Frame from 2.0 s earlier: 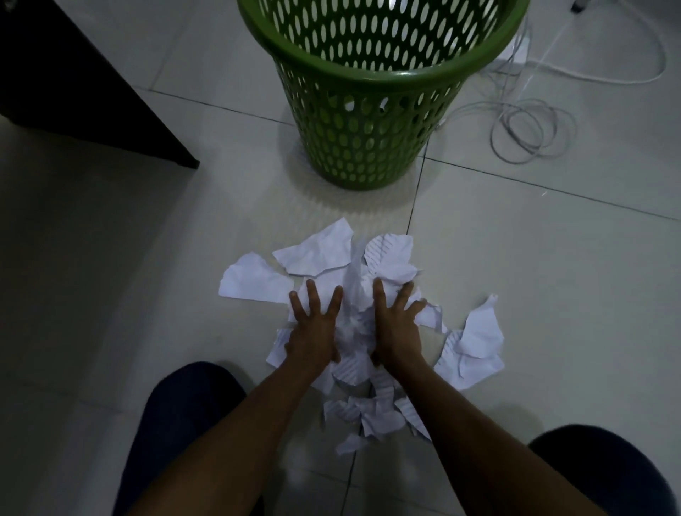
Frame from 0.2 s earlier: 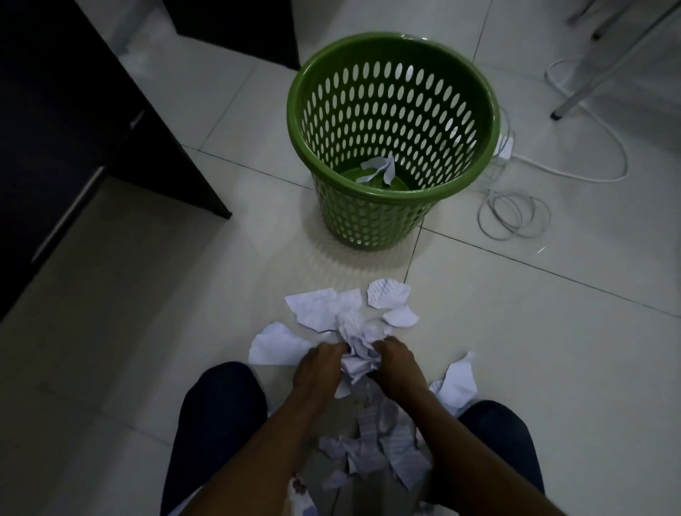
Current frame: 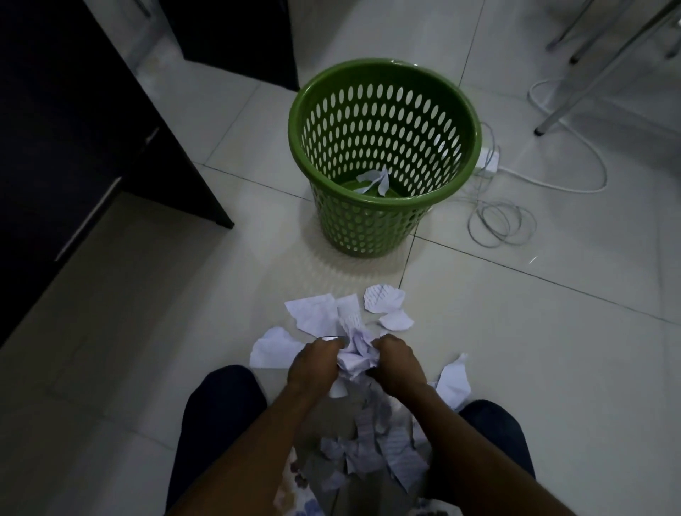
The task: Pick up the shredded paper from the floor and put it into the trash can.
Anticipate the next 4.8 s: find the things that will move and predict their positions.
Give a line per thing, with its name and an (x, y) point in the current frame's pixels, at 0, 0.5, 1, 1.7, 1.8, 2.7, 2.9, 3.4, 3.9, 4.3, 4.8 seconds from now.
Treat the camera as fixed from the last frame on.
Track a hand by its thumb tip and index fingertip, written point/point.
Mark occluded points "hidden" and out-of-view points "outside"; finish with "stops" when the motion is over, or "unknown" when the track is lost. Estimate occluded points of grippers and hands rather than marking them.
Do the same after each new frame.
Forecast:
large bunch of torn white paper: (356, 352) (360, 316) (363, 259) (385, 153) (384, 151) (374, 180) (373, 190) (364, 215) (357, 226) stops
left hand: (341, 356)/(340, 350) (327, 326)/(328, 325) (323, 269)/(327, 263) (341, 136)/(342, 140) (346, 132)/(347, 135) (351, 169)/(345, 170) (352, 178)/(339, 176) (348, 192)/(338, 195) (364, 173)/(348, 152) (371, 181)/(352, 171) (375, 235)/(358, 205)
right hand: (366, 360)/(373, 351) (372, 338)/(382, 327) (380, 283)/(394, 274) (398, 171)/(421, 170) (397, 167)/(414, 169) (383, 183)/(394, 165) (379, 200)/(400, 147) (374, 224)/(385, 171) (377, 210)/(388, 159) (377, 204)/(389, 163) (390, 236)/(412, 186)

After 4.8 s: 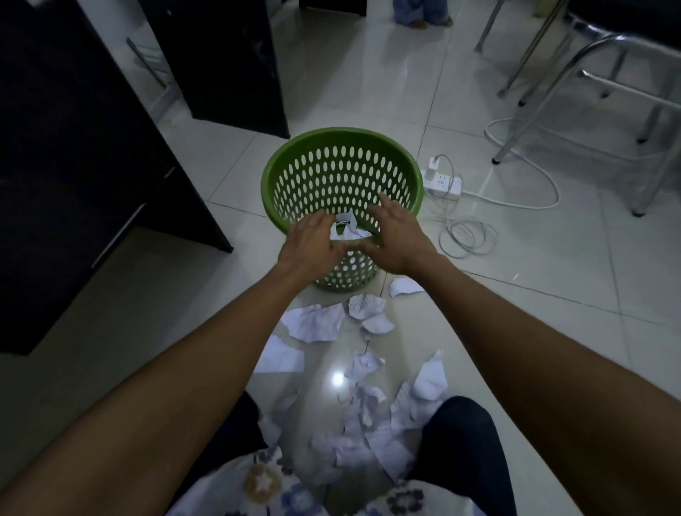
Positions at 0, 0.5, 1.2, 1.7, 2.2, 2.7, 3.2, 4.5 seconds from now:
bunch of torn white paper scraps: (370, 426) (370, 426) (370, 426) (367, 431) (352, 399) (352, 402) (350, 408) (348, 384)
left hand: (345, 241)/(332, 219) (324, 340)/(309, 305) (318, 460)/(278, 406) (347, 463)/(293, 410) (333, 429)/(302, 391) (343, 470)/(310, 393) (340, 454)/(312, 380) (345, 395)/(326, 359)
right hand: (356, 240)/(372, 202) (343, 354)/(364, 296) (350, 484)/(389, 408) (356, 455)/(389, 398) (338, 415)/(358, 361) (373, 470)/(384, 381) (365, 440)/(367, 358) (338, 409)/(348, 339)

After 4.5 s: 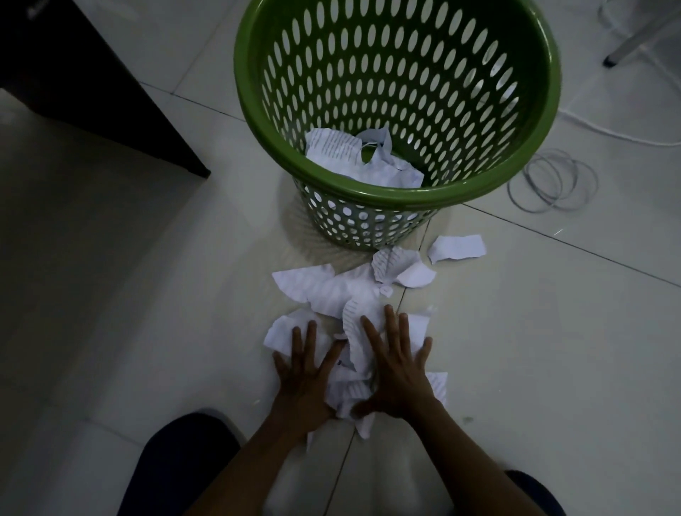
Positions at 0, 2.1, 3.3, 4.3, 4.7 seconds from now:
bunch of torn white paper scraps: (356, 356) (365, 320) (407, 61) (377, 156) (377, 156)
left hand: (358, 394)/(333, 337) (329, 360)/(365, 325) (351, 79)/(405, 13) (365, 130)/(362, 45) (360, 129)/(351, 79)
right hand: (347, 412)/(368, 318) (391, 339)/(372, 332) (428, 47)/(424, 39) (416, 117)/(439, 22) (424, 108)/(442, 47)

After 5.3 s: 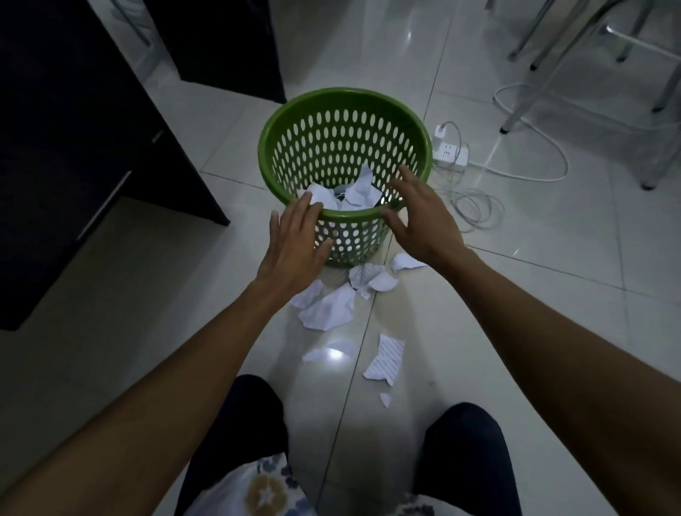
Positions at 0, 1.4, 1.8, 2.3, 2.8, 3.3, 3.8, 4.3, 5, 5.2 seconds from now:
handful of plain white paper scraps: (325, 306) (325, 306) (325, 306) (322, 288) (321, 285) (330, 311) (331, 316) (314, 304) (298, 310) (296, 307)
handful of lined white paper scraps: (371, 279) (371, 279) (371, 279) (374, 281) (365, 295) (368, 316) (379, 308) (368, 347) (360, 346) (365, 338)
left hand: (328, 237)/(318, 204) (329, 356)/(321, 344) (341, 348)/(340, 329) (342, 324)/(308, 273) (353, 327)/(342, 281) (326, 327)/(336, 312) (327, 329)/(329, 316) (311, 307)/(312, 314) (298, 311)/(301, 314) (297, 308)/(300, 307)
right hand: (384, 210)/(392, 180) (383, 397)/(377, 349) (365, 359)/(364, 327) (376, 307)/(397, 252) (354, 332)/(352, 275) (362, 325)/(358, 316) (385, 307)/(381, 303) (365, 350)/(360, 346) (353, 349)/(363, 348) (356, 339)/(368, 340)

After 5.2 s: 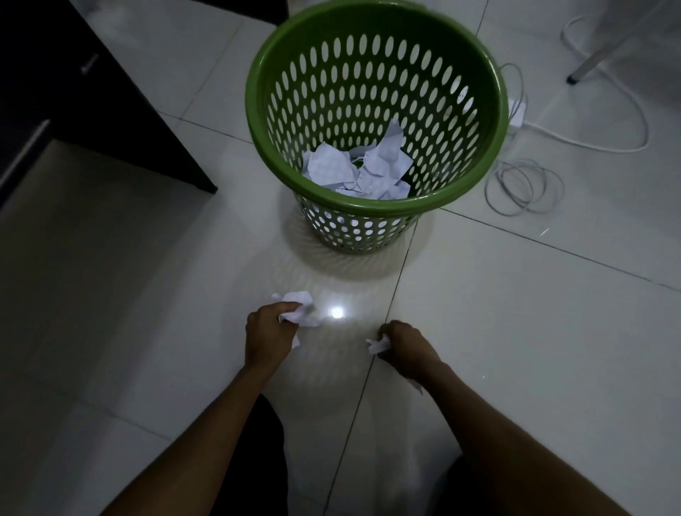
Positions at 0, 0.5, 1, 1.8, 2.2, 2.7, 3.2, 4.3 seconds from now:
handful of plain white paper scraps: (297, 309) (275, 305) (273, 283) (322, 72) (343, 109) (342, 124) hidden hidden
handful of lined white paper scraps: (380, 346) (375, 342) (380, 323) (402, 106) (413, 116) (394, 118) hidden hidden
left hand: (298, 310)/(301, 308) (275, 312)/(276, 323) (275, 292)/(284, 294) (322, 70)/(327, 50) (346, 130)/(347, 108) (380, 149)/(364, 94) (339, 135)/(340, 148) (232, 270)/(236, 245)
right hand: (370, 348)/(384, 350) (364, 347)/(376, 345) (372, 333)/(380, 327) (381, 118)/(387, 107) (398, 117)/(410, 104) (369, 130)/(403, 79) (383, 125)/(403, 91) (267, 280)/(267, 257)

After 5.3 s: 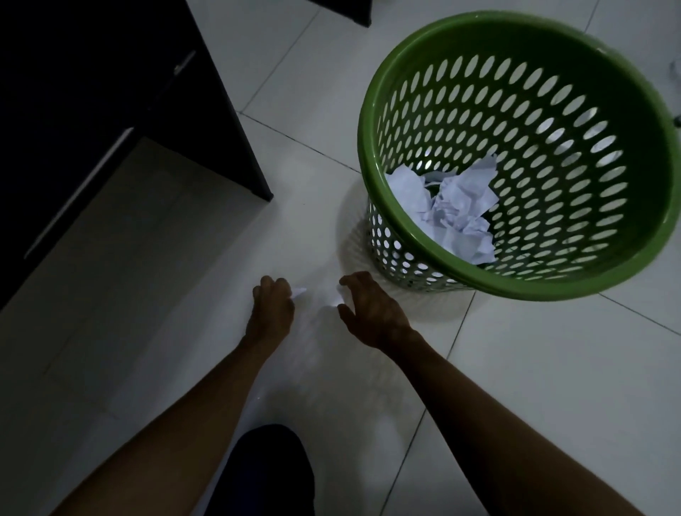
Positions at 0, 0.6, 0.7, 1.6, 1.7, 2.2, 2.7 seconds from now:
small white paper scrap: (297, 291) (335, 303) (359, 294) hidden hidden hidden hidden
left hand: (287, 306)/(292, 301) (318, 314)/(326, 316) (342, 306)/(346, 307) (466, 203)/(462, 159) (462, 213)/(453, 169) (467, 224)/(451, 183) (491, 220)/(455, 183)
right hand: (339, 305)/(344, 286) (373, 319)/(372, 292) (390, 321)/(384, 305) (526, 203)/(544, 160) (517, 208)/(537, 163) (522, 212)/(539, 168) (513, 202)/(530, 181)

